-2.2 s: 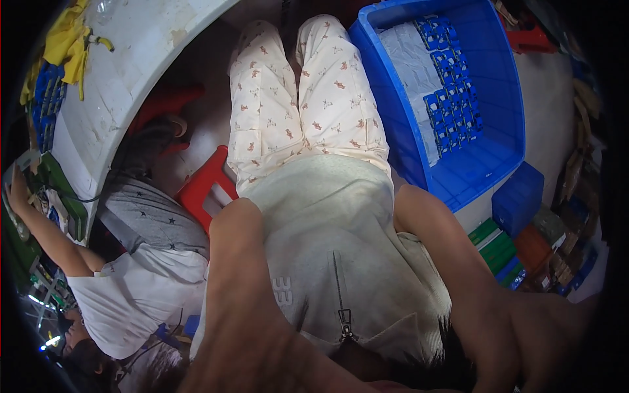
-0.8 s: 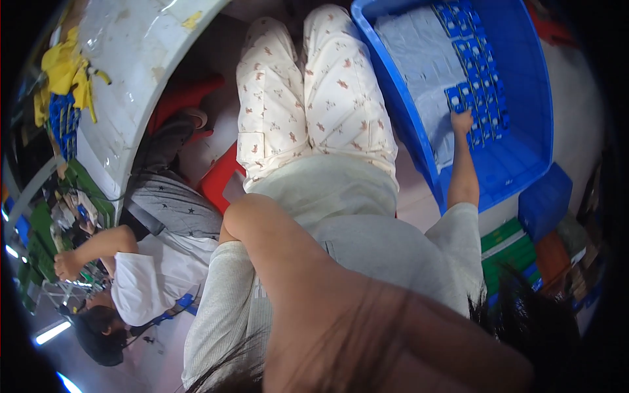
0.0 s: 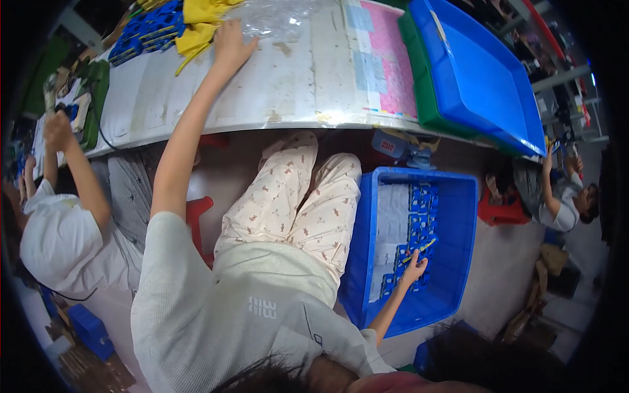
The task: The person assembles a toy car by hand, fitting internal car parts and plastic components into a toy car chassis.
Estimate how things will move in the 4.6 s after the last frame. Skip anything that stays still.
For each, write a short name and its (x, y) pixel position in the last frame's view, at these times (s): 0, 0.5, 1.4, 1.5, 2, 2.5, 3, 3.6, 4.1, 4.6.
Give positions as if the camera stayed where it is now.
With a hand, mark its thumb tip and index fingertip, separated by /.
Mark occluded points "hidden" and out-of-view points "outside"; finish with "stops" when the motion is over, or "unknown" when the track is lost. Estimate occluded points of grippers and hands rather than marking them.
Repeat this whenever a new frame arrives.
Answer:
blue toy car body shell: (418, 251) (359, 203) (365, 218) (365, 216) (369, 213) (371, 214) (363, 213) (355, 217) (350, 210) (351, 211)
clear plastic window insert: hidden hidden (320, 196) (328, 195) (309, 166) (332, 202) (357, 219) (355, 221) (348, 211) (348, 212)
left hand: (252, 34)/(243, 19) (234, 24)/(226, 21) (316, 204)/(323, 173) (313, 207)/(320, 176) (303, 184)/(306, 182) (317, 223)/(328, 217) (334, 248)/(348, 243) (348, 194)/(347, 175) (348, 199)/(353, 189) (350, 199)/(354, 189)
right hand: (417, 251)/(416, 258) (378, 215)/(362, 183) (385, 244)/(369, 187) (385, 244)/(367, 187) (396, 229)/(374, 185) (395, 228)/(377, 193) (386, 225)/(370, 193) (373, 230)/(362, 197) (356, 204)/(355, 206) (354, 204)/(354, 202)

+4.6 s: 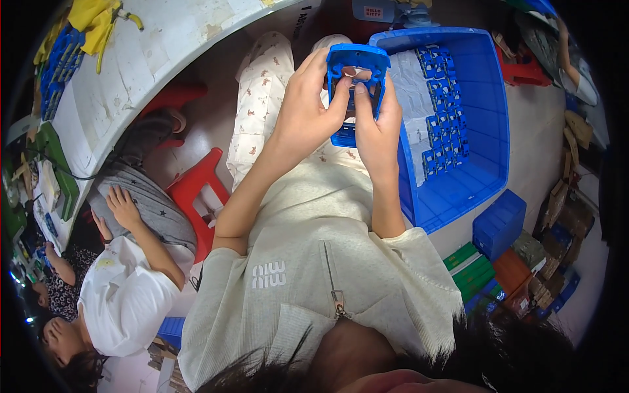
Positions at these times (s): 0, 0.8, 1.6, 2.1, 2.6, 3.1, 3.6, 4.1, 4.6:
blue toy car body shell: (356, 93) (358, 92) (344, 83) (345, 80) (343, 81) (338, 81) (325, 84) (318, 87) (243, 83)
clear plastic window insert: (355, 96) (357, 94) (344, 85) (345, 81) (341, 81) (337, 80) (327, 83) (320, 86) (242, 83)
left hand: (351, 79)/(350, 65) (348, 86)/(344, 77) (346, 73)/(337, 67) (350, 97)/(349, 78) (339, 102)/(344, 83) (334, 102)/(340, 81) (334, 94)/(336, 85) (321, 80)/(324, 74) (247, 75)/(245, 75)
right hand: (359, 84)/(358, 82) (362, 80)/(363, 79) (349, 99)/(348, 88) (348, 95)/(348, 89) (344, 99)/(342, 91) (341, 98)/(340, 89) (337, 99)/(337, 95) (328, 106)/(328, 96) (321, 123)/(326, 93)

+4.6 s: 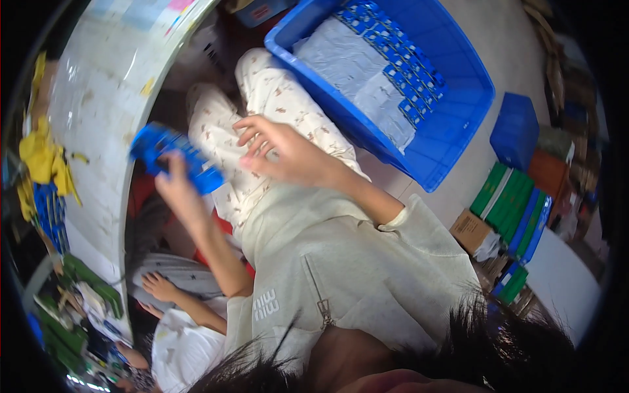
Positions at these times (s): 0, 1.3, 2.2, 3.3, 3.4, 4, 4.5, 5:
blue toy car body shell: (410, 111) (417, 101) (322, 105) (311, 119) (310, 120) (307, 108) (282, 116) (279, 116)
clear plastic window insert: hidden hidden (114, 95) (218, 133) (219, 133) (197, 119) (287, 141) (291, 135)
left hand: (175, 153)/(176, 151) (85, 78)/(79, 71) (118, 91)/(117, 88) (229, 168)/(228, 167) (229, 169)/(229, 168) (210, 147)/(211, 137) (281, 190)/(285, 179) (284, 184)/(292, 180)
right hand: (247, 161)/(242, 128) (410, 109)/(420, 116) (358, 101)/(315, 105) (395, 158)/(314, 82) (408, 158)/(315, 81) (352, 100)/(307, 64) (320, 107)/(280, 74) (320, 115)/(268, 76)

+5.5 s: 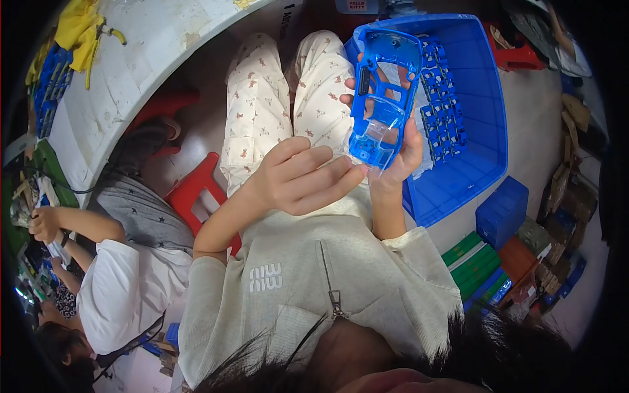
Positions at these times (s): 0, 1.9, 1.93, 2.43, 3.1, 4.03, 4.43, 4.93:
blue toy car body shell: (384, 98) (345, 97) (345, 97) (342, 95) (328, 90) (345, 81) (300, 92) (388, 134)
clear plastic window insert: (374, 145) (345, 100) (345, 99) (342, 97) (330, 91) (345, 81) (302, 95) (384, 151)
left hand: (336, 172)/(360, 164) (343, 85)/(338, 70) (343, 85)/(339, 69) (336, 82)/(332, 69) (323, 75)/(317, 60) (341, 101)/(333, 89) (326, 110)/(304, 81) (340, 138)/(417, 148)
right hand: (418, 120)/(396, 65) (352, 96)/(350, 83) (353, 91)/(351, 83) (348, 86)/(345, 79) (342, 104)/(336, 86) (350, 96)/(352, 77) (309, 133)/(330, 90) (424, 109)/(420, 100)

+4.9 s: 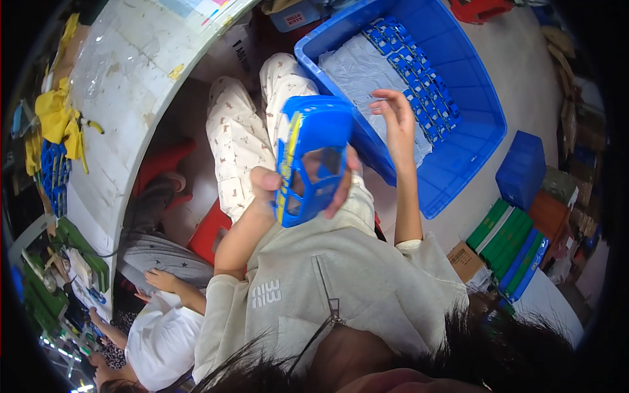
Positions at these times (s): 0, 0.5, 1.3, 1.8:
blue toy car body shell: (311, 159) (309, 157) (188, 135) hidden
clear plastic window insert: (311, 177) (310, 175) (196, 162) hidden
left hand: (258, 184)/(355, 157) (249, 173)/(350, 172) (150, 161)/(227, 136) unknown
right hand: (383, 101)/(377, 93) (376, 100)/(372, 94) (182, 161)/(180, 92) unknown

